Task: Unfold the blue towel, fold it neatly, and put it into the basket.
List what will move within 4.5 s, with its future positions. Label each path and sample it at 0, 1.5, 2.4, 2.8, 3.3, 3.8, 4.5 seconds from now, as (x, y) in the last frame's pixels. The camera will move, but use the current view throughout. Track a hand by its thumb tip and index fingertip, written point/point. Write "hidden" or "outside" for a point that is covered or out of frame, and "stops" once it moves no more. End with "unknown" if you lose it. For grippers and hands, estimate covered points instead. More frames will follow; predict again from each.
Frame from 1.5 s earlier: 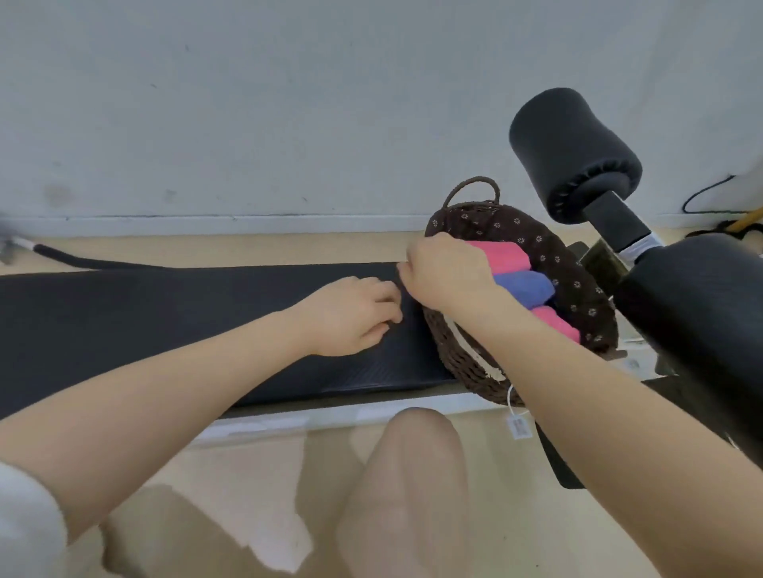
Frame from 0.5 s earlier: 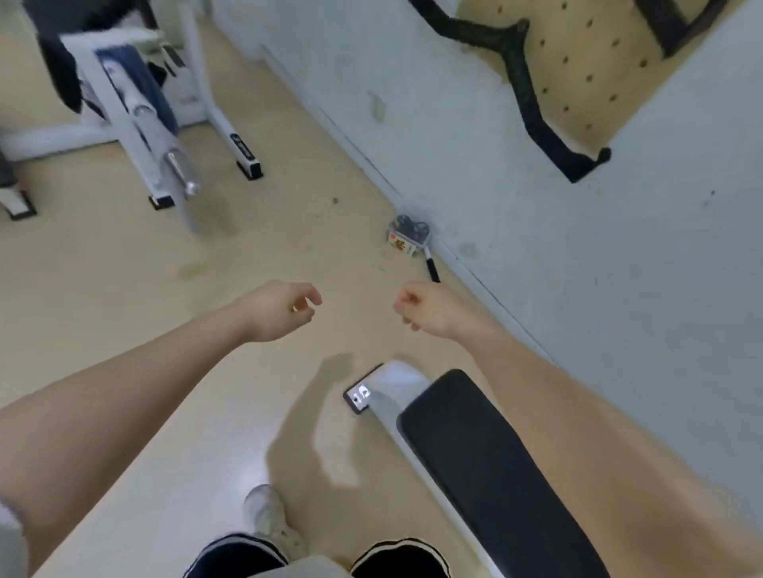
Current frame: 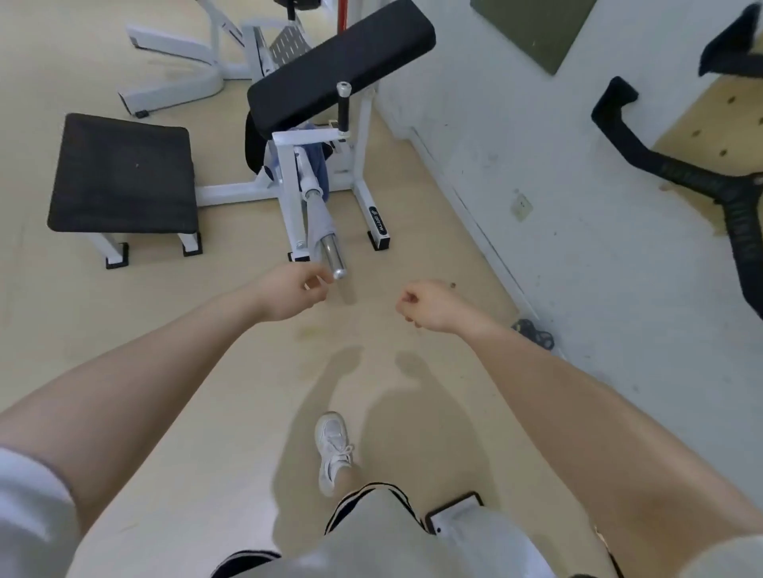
blue towel: (316, 164) (316, 164) (286, 155) (293, 82) (264, 144) (294, 265) (501, 541)
left hand: (323, 286)/(334, 282) (254, 53)/(261, 60) (267, 83)/(274, 90) outside (214, 1)/outside (264, 154)/(238, 138) outside
right hand: (401, 303)/(404, 313) (292, 91)/(293, 100) (289, 107)/(290, 108) (270, 3)/outside (253, 12)/outside (242, 149)/(253, 152) outside

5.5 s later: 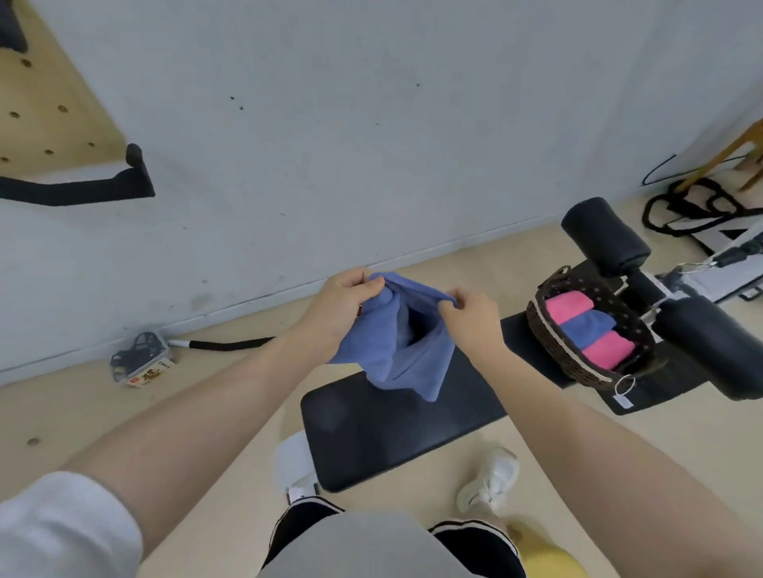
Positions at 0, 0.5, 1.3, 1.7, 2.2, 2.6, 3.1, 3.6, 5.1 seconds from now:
blue towel: (399, 337) (450, 306) (452, 396) (458, 421) (448, 419) (445, 425) (418, 423) (404, 425) (412, 407)
left hand: (379, 281)/(374, 297) (388, 292)/(391, 302) (415, 419)/(409, 435) (423, 461)/(411, 452) (376, 449)/(363, 448) (354, 431)/(352, 435) (340, 442)/(339, 452) (320, 487)/(302, 465) (469, 366)/(456, 348)
right hand: (448, 305)/(445, 313) (489, 273)/(483, 279) (490, 382)/(493, 385) (497, 417)/(497, 420) (390, 418)/(379, 417) (380, 390)/(377, 393) (354, 373)/(345, 372) (324, 415)/(300, 410) (500, 345)/(497, 342)

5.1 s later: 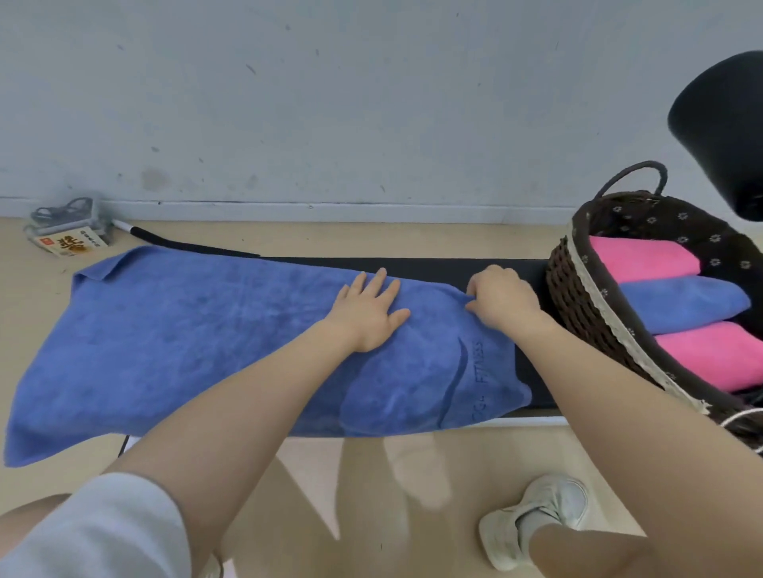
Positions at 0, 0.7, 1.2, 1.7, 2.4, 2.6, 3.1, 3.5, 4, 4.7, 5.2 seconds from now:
blue towel: (268, 340) (268, 338) (258, 350) (290, 355) (279, 352) (281, 355) (280, 357) (283, 362) (238, 352) (205, 374) (162, 357)
left hand: (401, 308)/(395, 277) (426, 312)/(426, 312) (420, 339)/(437, 335) (461, 420)/(470, 351) (440, 413)/(469, 347) (439, 413)/(469, 346) (437, 395)/(460, 336) (202, 314)/(221, 291) (101, 274)/(97, 279) (48, 387)/(28, 405) (16, 346)/outside
right hand: (477, 295)/(475, 293) (488, 314)/(509, 338) (494, 362)/(508, 364) (527, 409)/(564, 413) (534, 445)/(479, 407) (533, 436)/(496, 411) (487, 407)/(488, 412) (279, 311)/(270, 295) (126, 270)/(112, 263) (98, 283)/(92, 298) (91, 206)/(77, 211)

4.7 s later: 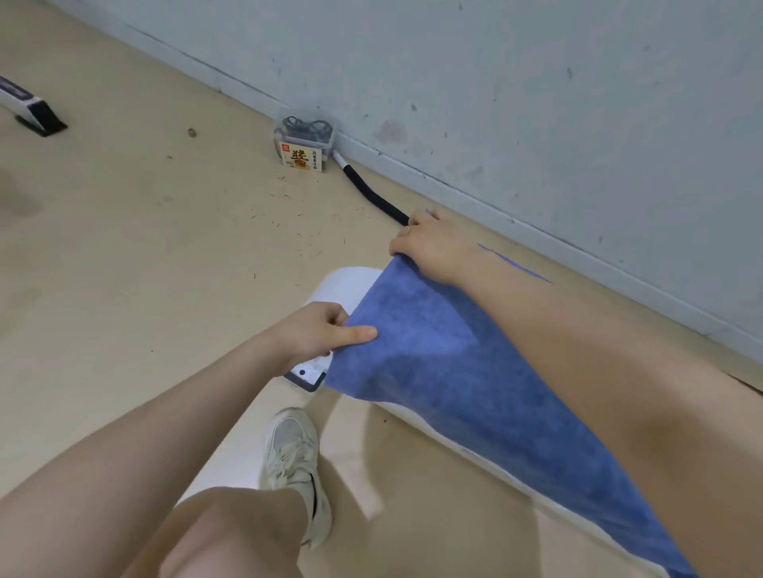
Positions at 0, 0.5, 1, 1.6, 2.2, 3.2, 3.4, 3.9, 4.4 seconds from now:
blue towel: (501, 393) (495, 366) (655, 449) (679, 481) (646, 460) (654, 457) (649, 444) (671, 455) (706, 476)
left hand: (380, 334)/(345, 335) (387, 290)/(375, 291) (614, 442)/(619, 458) outside (650, 335)/(653, 329) (618, 315)/(625, 315) (603, 293)/(612, 295) (681, 372)/(642, 330) (595, 430)/(578, 415)
right hand: (418, 244)/(396, 250) (471, 177)/(454, 175) (686, 292)/(703, 309) outside outside outside outside (750, 435)/outside outside

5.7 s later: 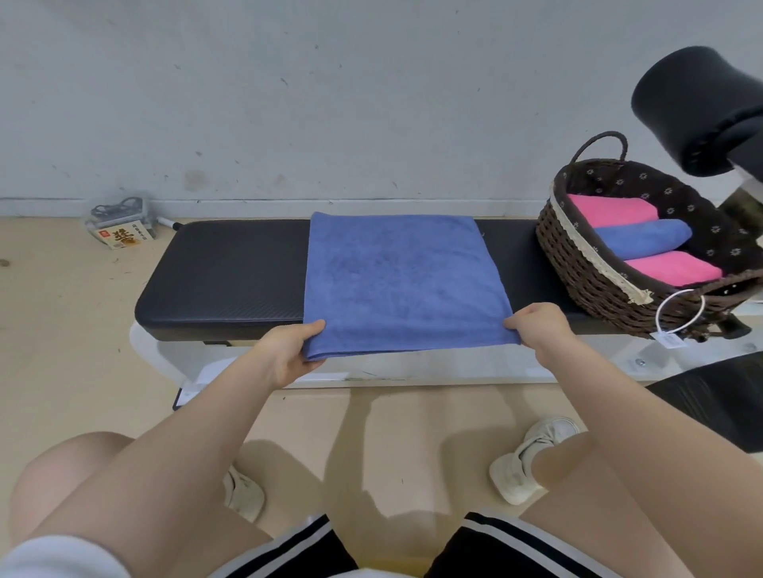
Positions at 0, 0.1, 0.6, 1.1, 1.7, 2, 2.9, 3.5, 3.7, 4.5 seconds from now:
blue towel: (405, 284) (405, 285) (406, 286) (409, 284) (411, 282) (409, 275) (400, 256) stops
left hand: (326, 323)/(330, 324) (327, 326)/(329, 331) (330, 332)/(326, 336) (293, 331)/(319, 313) (317, 317)/(310, 319) (315, 257)/(328, 270) (318, 220)/(313, 227) (374, 267)/(352, 227) (377, 276)/(351, 226) (394, 274)/(366, 227)
right hand: (511, 327)/(510, 325) (514, 331)/(515, 330) (498, 329)/(495, 332) (524, 303)/(512, 297) (528, 293)/(517, 292) (504, 253)/(505, 261) (480, 219)/(482, 230) (389, 252)/(394, 227) (441, 244)/(448, 225) (443, 219)/(445, 207)

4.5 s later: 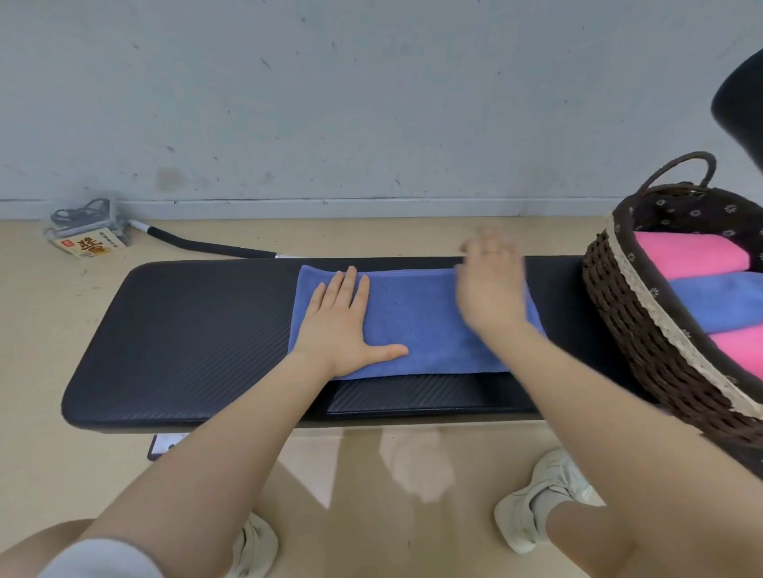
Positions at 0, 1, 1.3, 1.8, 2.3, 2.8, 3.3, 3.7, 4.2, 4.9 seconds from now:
blue towel: (415, 322) (422, 323) (445, 324) (393, 325) (386, 327) (394, 328) (416, 323) (372, 334) (380, 342) (479, 323)
left hand: (405, 348)/(367, 271) (454, 348)/(446, 291) (486, 356)/(469, 293) (347, 293)/(353, 278) (364, 311)/(369, 286) (385, 333)/(374, 307) (431, 357)/(421, 288) (333, 261)/(344, 275) (386, 306)/(368, 262) (438, 329)/(431, 284)
right hand: (467, 264)/(469, 246) (505, 308)/(510, 313) (540, 301)/(532, 305) (376, 309)/(381, 302) (397, 308)/(407, 270) (433, 307)/(442, 302) (444, 305)/(449, 302) (389, 331)/(382, 308) (393, 348)/(387, 362) (510, 348)/(508, 301)

